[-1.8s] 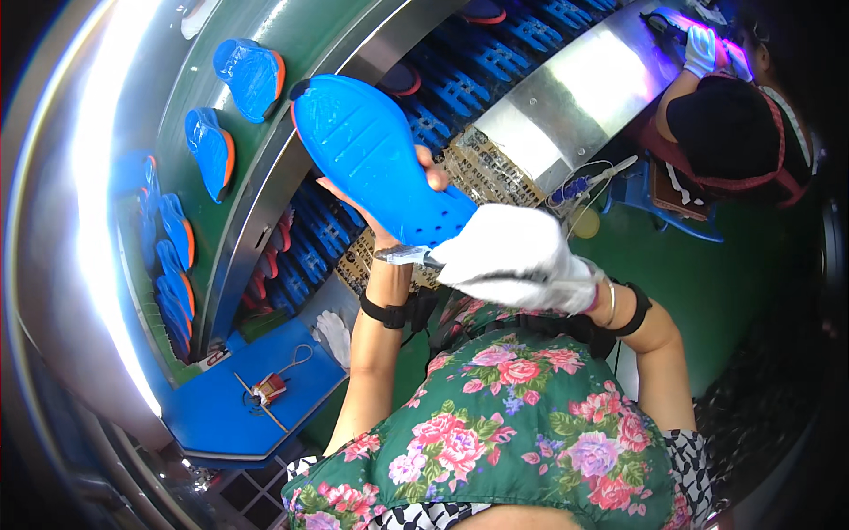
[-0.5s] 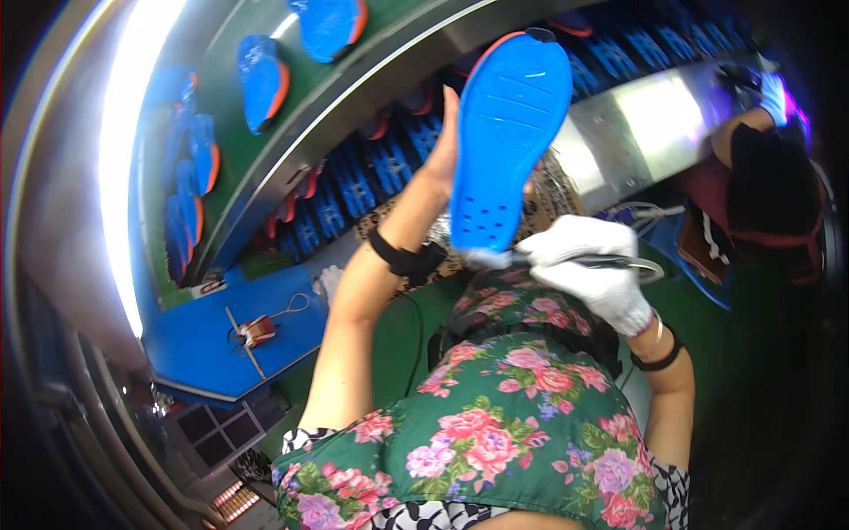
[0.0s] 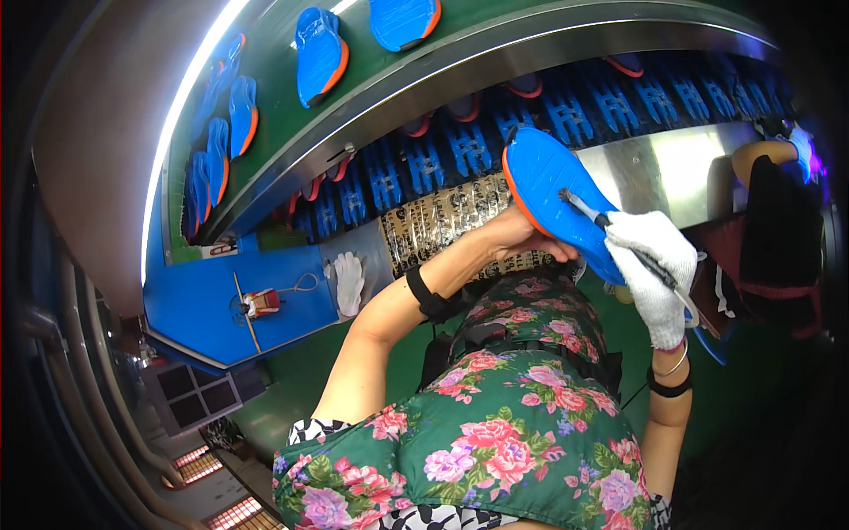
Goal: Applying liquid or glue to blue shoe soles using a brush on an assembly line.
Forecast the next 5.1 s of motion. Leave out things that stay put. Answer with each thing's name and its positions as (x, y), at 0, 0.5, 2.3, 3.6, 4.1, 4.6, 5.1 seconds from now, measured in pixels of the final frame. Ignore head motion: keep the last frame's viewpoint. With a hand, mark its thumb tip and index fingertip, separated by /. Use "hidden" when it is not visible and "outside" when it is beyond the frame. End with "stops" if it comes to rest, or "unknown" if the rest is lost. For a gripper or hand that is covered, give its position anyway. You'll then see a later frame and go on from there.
glue brush with tube: (604, 221) (601, 204) (582, 189) (560, 227) (544, 253) (547, 252) (645, 137)
blue shoe sole with orange edge: (564, 205) (570, 172) (547, 113) (580, 137) (591, 153) (576, 141) (576, 174)
left hand: (568, 206)/(584, 209) (488, 181)/(576, 180) (487, 124)/(587, 121) (511, 110)/(588, 147) (533, 120)/(594, 152) (518, 108)/(594, 141) (530, 151)/(589, 177)
right hand: (616, 244)/(616, 231) (610, 236)/(616, 225) (583, 237)/(582, 219) (565, 268)/(564, 256) (554, 291)/(547, 279) (560, 268)/(563, 261) (637, 178)/(633, 163)

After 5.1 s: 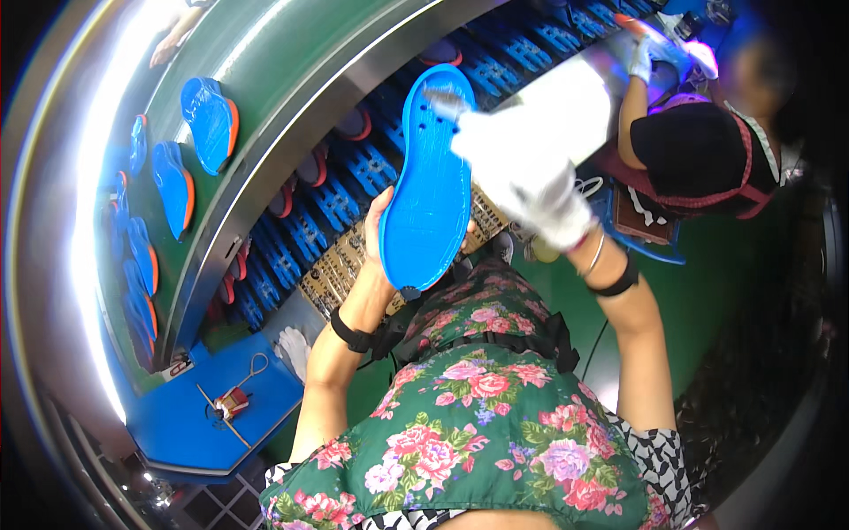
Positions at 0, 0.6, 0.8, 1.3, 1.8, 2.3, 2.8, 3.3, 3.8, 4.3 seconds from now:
glue brush with tube: (471, 119) (455, 261) (471, 219) (466, 217) (488, 192) (483, 202) (487, 176) (402, 189) (368, 192) (370, 171)
blue shoe sole with orange edge: (430, 183) (349, 133) (263, 115) (217, 84) stops
blue shoe sole with orange edge: hidden hidden hidden hidden hidden outside (313, 162) (406, 205) (404, 181) (386, 195)
left hand: (383, 181)/(453, 175) (293, 158)/(384, 116) (200, 154)/(274, 66) (221, 118)/(257, 69) outside outside (302, 157)/(329, 110) (329, 193)/(386, 158) (342, 204)/(406, 168) (320, 198)/(395, 158)
right hand: (481, 162)/(467, 151) (476, 265)/(469, 252) (492, 223)/(490, 210) (483, 219)/(480, 210) (502, 201)/(496, 191) (501, 208)/(494, 197) (503, 186)/(496, 172) (436, 221)/(427, 192) (410, 238)/(388, 223) (402, 223)/(378, 196)

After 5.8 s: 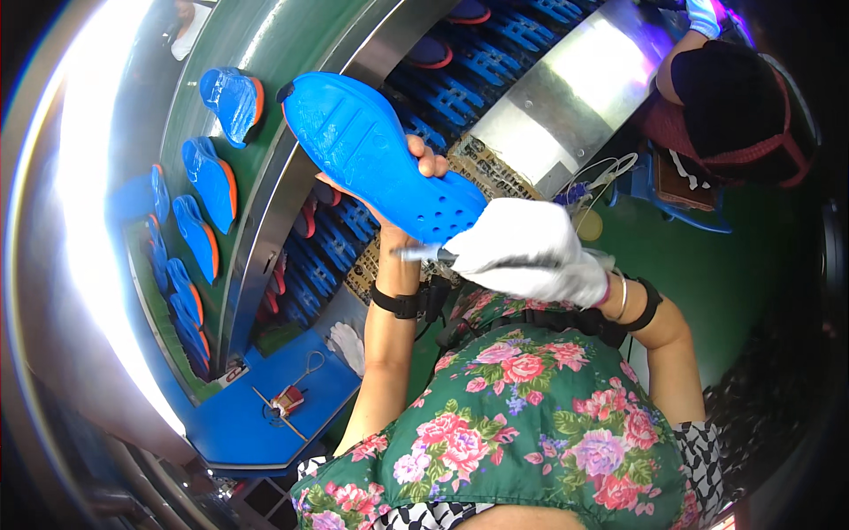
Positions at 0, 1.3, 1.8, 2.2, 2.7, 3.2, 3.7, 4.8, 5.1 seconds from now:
glue brush with tube: (444, 254) (469, 263) (487, 179) (476, 179) (438, 96) (444, 142) (433, 183) (460, 191) (467, 207)
blue shoe sole with orange edge: (375, 159) (402, 171) (445, 188) (436, 164) (453, 164) (434, 161) (409, 125) (393, 111) (404, 113)
left hand: (316, 182)/(413, 142) (366, 122)/(456, 120) (462, 183)/(487, 179) (378, 200)/(453, 163) (419, 191)/(475, 161) (415, 197)/(461, 162) (386, 170)/(467, 129) (344, 150)/(445, 102) (347, 142)/(461, 107)
right hand: (474, 259)/(468, 256) (490, 266)/(485, 255) (514, 192)/(505, 180) (506, 202)/(501, 191) (481, 165)/(451, 138) (486, 200)/(462, 169) (471, 212)/(456, 193) (486, 223)/(475, 212) (489, 242)/(480, 230)

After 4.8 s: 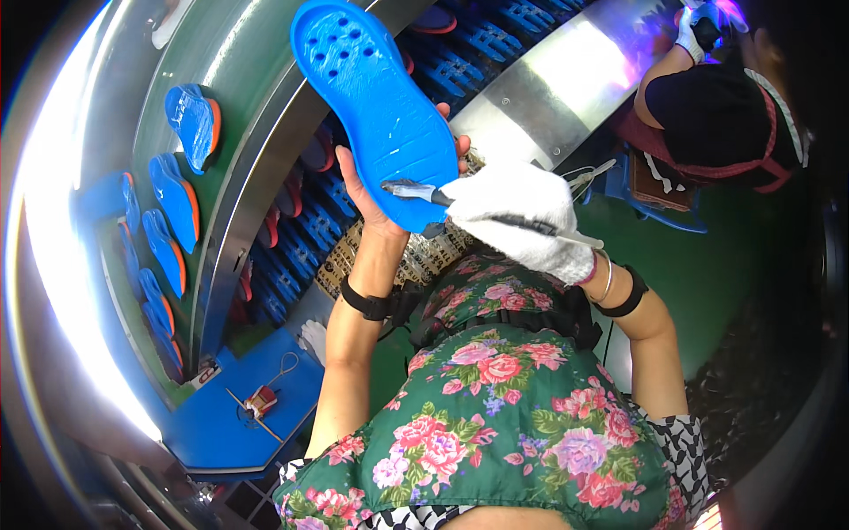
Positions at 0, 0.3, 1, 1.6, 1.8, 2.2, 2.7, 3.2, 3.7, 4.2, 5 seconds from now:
glue brush with tube: (440, 197) (447, 214) (445, 268) (456, 213) (480, 104) (443, 262) (503, 185) (500, 193) (506, 193) (494, 179) (383, 147)
blue shoe sole with orange edge: (381, 117) (393, 118) (413, 134) (415, 125) (441, 140) (407, 122) (259, 9) (244, 14) stops
blue shoe sole with orange edge: hidden hidden hidden hidden hidden hidden outside outside outside (302, 37) (406, 191)
left hand: (322, 151)/(426, 104) (326, 143)/(443, 110) (335, 133)/(454, 110) (350, 134)/(446, 117) (377, 150)/(462, 139) (341, 148)/(439, 124) (226, 63)/(282, 13) outside outside (297, 88)/(294, 45) (330, 195)/(384, 143)
right hand: (465, 229)/(455, 219) (468, 248)/(460, 237) (476, 281)/(462, 275) (482, 232)/(477, 219) (502, 127)/(495, 111) (478, 268)/(470, 258) (523, 197)/(521, 184) (513, 198)/(507, 185) (523, 198)/(519, 186) (508, 185)/(503, 173) (431, 183)/(412, 161)

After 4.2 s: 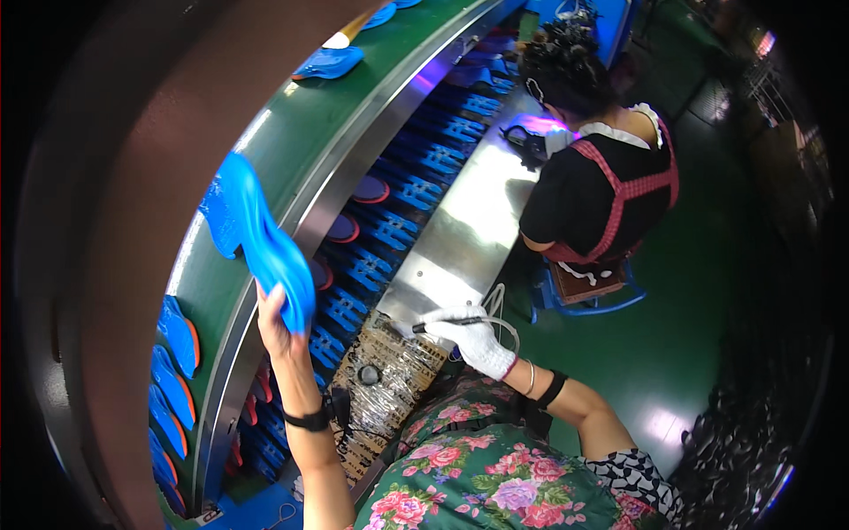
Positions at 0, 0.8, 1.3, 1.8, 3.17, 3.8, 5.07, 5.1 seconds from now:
glue brush with tube: (421, 327) (332, 323) (328, 325) (332, 352) (366, 389) (372, 395) (381, 328) (379, 330)
blue shoe sole with orange edge: (269, 245) (356, 350) (357, 353) (345, 340) (312, 339) (316, 336) (376, 342) (375, 341)
left hand: (272, 284)/(264, 248) (304, 359)/(335, 318) (310, 363)/(348, 324) (308, 366)/(345, 328) (278, 365)/(333, 323) (271, 353)/(321, 312) (354, 328)/(382, 315) (357, 331)/(383, 318)
right hand: (432, 329)/(426, 321) (364, 341)/(349, 329) (357, 354)/(338, 344) (365, 374)/(345, 369) (389, 398)/(377, 393) (394, 404)/(387, 400) (399, 332)/(395, 324) (399, 334)/(393, 326)

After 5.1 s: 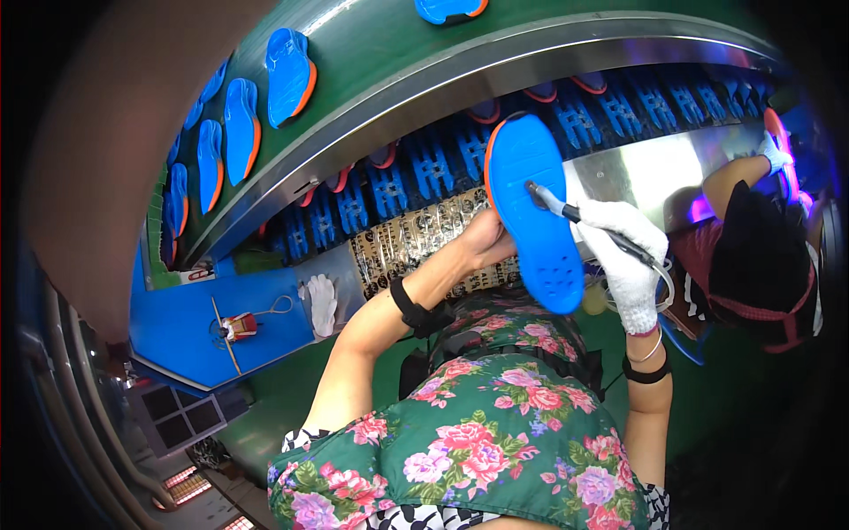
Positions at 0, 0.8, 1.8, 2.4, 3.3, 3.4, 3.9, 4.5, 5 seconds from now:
glue brush with tube: (570, 212) (564, 196) (565, 187) (537, 215) (515, 261) (543, 232) (535, 249) (537, 265) (632, 161)
blue shoe sole with orange edge: (535, 212) (520, 190) (512, 177) (494, 144) (509, 134) (519, 134) (552, 148) (572, 162) (563, 178)
left hand: (524, 187)/(552, 195) (468, 185)/(538, 185) (480, 183)/(532, 180) (454, 151)/(545, 146) (452, 133)/(548, 136) (455, 132)/(548, 136) (489, 122)/(574, 149) (514, 137)/(577, 166) (522, 153)/(581, 187)
right hand: (586, 232)/(589, 221) (576, 248)/(581, 229) (565, 233)/(568, 219) (550, 251)/(551, 230) (535, 283)/(535, 268) (545, 275)/(547, 255) (544, 287)/(541, 273) (545, 301)/(547, 289) (636, 193)/(639, 177)

